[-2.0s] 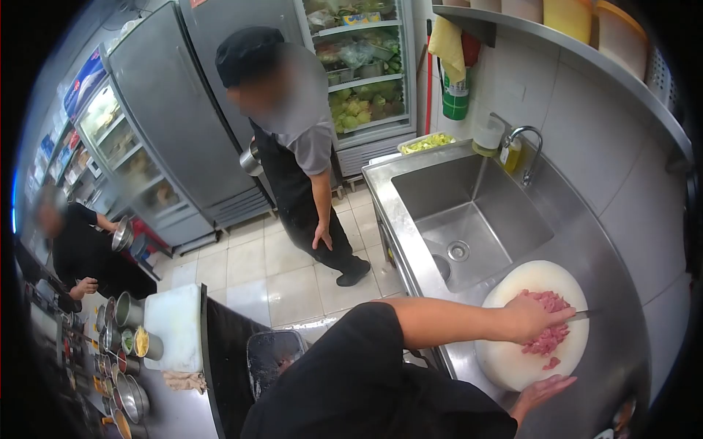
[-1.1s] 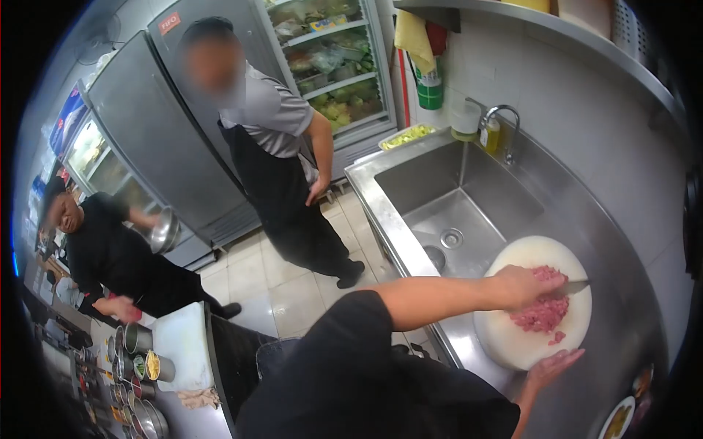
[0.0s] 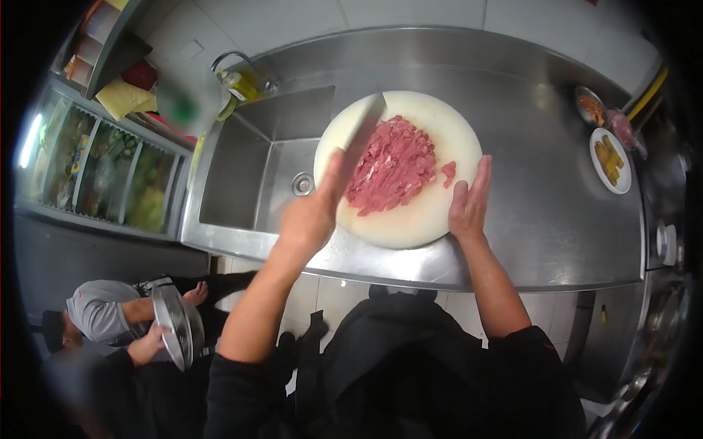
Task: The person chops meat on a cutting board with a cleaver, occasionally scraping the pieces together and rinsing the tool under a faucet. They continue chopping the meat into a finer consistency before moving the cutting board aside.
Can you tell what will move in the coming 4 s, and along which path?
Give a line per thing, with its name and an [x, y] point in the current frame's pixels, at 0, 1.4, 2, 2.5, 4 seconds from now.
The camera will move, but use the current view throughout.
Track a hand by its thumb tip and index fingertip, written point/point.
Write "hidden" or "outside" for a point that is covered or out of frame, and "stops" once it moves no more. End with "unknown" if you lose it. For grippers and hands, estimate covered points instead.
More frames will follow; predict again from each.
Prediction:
steel cleaver: [361, 137] [370, 152] [404, 174] [408, 176] [371, 148]
left hand: [332, 197]/[341, 155] [340, 218]/[350, 169] [361, 222]/[379, 179] [357, 223]/[379, 180] [336, 192]/[350, 148]

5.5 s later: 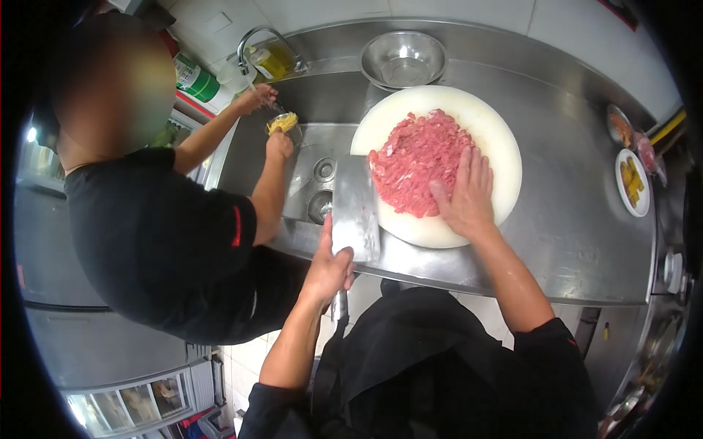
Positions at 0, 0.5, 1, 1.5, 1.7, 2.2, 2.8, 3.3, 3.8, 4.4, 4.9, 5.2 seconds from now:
steel cleaver: [355, 211] [431, 179] [438, 154] [451, 149] [444, 149] [418, 158] [443, 167] [422, 109] [437, 118] [458, 175] [468, 154] [472, 165]
pile of chopped red meat: [422, 162] [439, 143] [436, 167] stops
left hand: [352, 252]/[328, 219] [408, 228]/[429, 194] [395, 209]/[415, 162] [408, 208]/[418, 160] [406, 204]/[417, 156] [375, 207]/[393, 161] [393, 215]/[416, 175] [389, 175]/[405, 130] [400, 185]/[414, 132] [357, 271]/[364, 246] [350, 273]/[354, 256] [337, 255]/[331, 237]
right hand: [431, 183]/[469, 149] [477, 179]/[503, 153] [490, 191]/[518, 167] stops

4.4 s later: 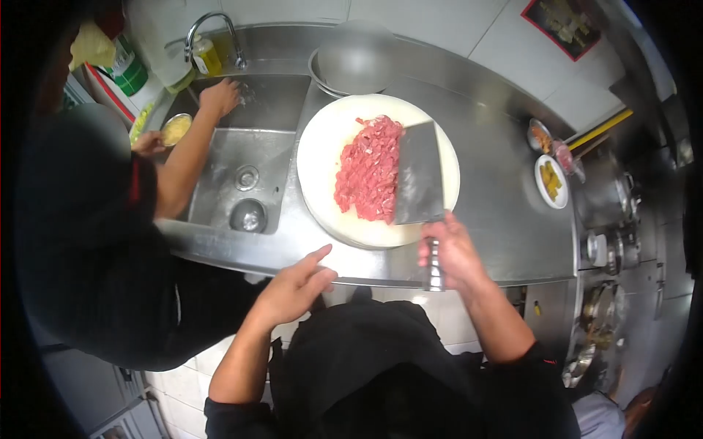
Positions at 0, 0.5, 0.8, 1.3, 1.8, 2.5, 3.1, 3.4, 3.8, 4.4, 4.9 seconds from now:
steel cleaver: [420, 176] [426, 158] [426, 168] [420, 160] [438, 152] [421, 162] [421, 152] [400, 177] [413, 178] [433, 151] [405, 177]
left hand: [331, 275]/[328, 249] [304, 282]/[302, 264] [284, 265]/[276, 245] [287, 267]/[277, 251] [288, 267]/[278, 251] [292, 270]/[280, 252] [295, 273]/[280, 252] stops
right hand: [429, 224]/[427, 214] [455, 205]/[464, 204] [455, 204]/[463, 202] [452, 191]/[460, 192] [460, 186]/[465, 181] [456, 188]/[458, 182] [453, 199]/[455, 189] [440, 208]/[446, 202] [459, 198]/[466, 195] [464, 194]/[468, 193] [439, 203]/[446, 197]

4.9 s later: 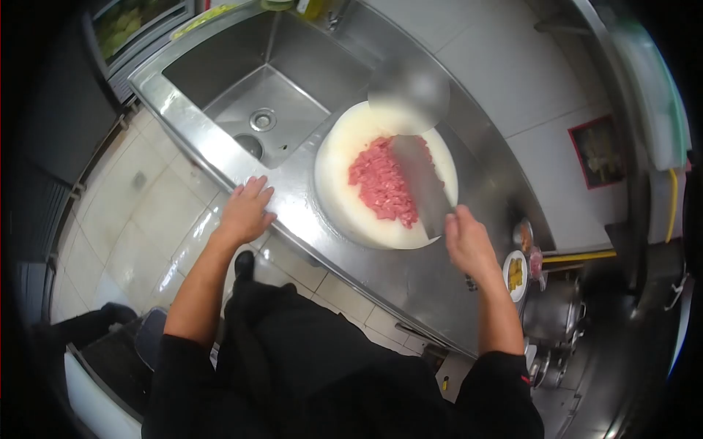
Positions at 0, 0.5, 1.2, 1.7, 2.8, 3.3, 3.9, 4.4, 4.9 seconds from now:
steel cleaver: [422, 184] [432, 178] [465, 182] [450, 198] [451, 191] [453, 205] [446, 198] [462, 182] [441, 163]
small scrap of meat: hidden hidden hidden hidden [288, 132] [288, 132] [311, 113] hidden hidden
left hand: [270, 215]/[268, 188] [270, 214]/[268, 187] [272, 216]/[270, 188] [271, 216]/[270, 187] [270, 175]/[271, 160] [278, 131]/[280, 128] [313, 114]/[306, 113] [395, 138]/[399, 128] [449, 191]/[439, 207]
right hand: [438, 220]/[444, 219] [443, 207]/[447, 205] [465, 216]/[465, 219] [468, 217]/[470, 217] [471, 219]/[471, 227] [464, 232]/[467, 239] [460, 225]/[465, 233] [474, 218]/[475, 225] [432, 210]/[435, 208]

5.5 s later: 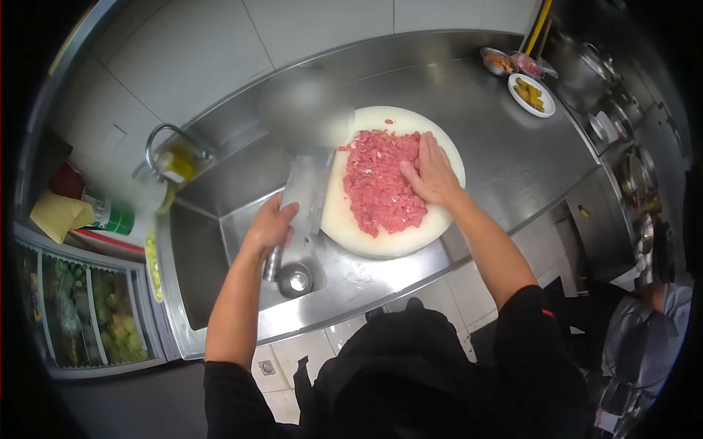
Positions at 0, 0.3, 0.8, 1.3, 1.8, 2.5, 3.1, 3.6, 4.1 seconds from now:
steel cleaver: [306, 195] [332, 165] [359, 180] [367, 168] [342, 177] [365, 167] [391, 186] [388, 181] [369, 165]
left hand: [298, 204]/[298, 203] [320, 170]/[316, 172] [320, 234]/[324, 206] [352, 211]/[352, 169] [332, 234]/[336, 190] [339, 220]/[345, 175] [360, 225]/[371, 186] [354, 224]/[361, 185] [339, 215]/[350, 174]
right hand: [401, 166]/[426, 135] [372, 138]/[381, 122] [415, 203]/[414, 167] [434, 186]/[447, 157] [431, 186]/[444, 159] [440, 184]/[452, 157] stops

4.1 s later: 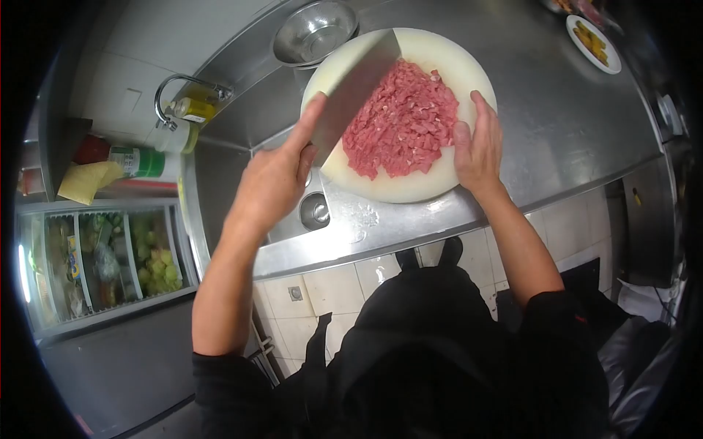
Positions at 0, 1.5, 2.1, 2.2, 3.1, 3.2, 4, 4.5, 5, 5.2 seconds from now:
steel cleaver: [354, 97] [397, 93] [404, 116] [396, 101] [407, 104] [398, 93] [397, 87] [389, 116] [354, 95] [342, 74]
left hand: [316, 156]/[329, 109] [348, 181]/[364, 127] [358, 180]/[371, 130] [355, 177]/[366, 122] [367, 153]/[372, 100] [363, 153]/[365, 98] [362, 173]/[366, 108] [337, 179]/[349, 120] [315, 137]/[327, 95] [309, 126]/[313, 84]
right hand: [457, 123]/[478, 93] [465, 134]/[490, 96] [467, 137]/[490, 96] [467, 136]/[490, 96] [466, 138]/[492, 96] [466, 136]/[493, 94] [464, 142]/[492, 97] [451, 149]/[488, 106] [445, 151]/[482, 112] [444, 148]/[480, 109]

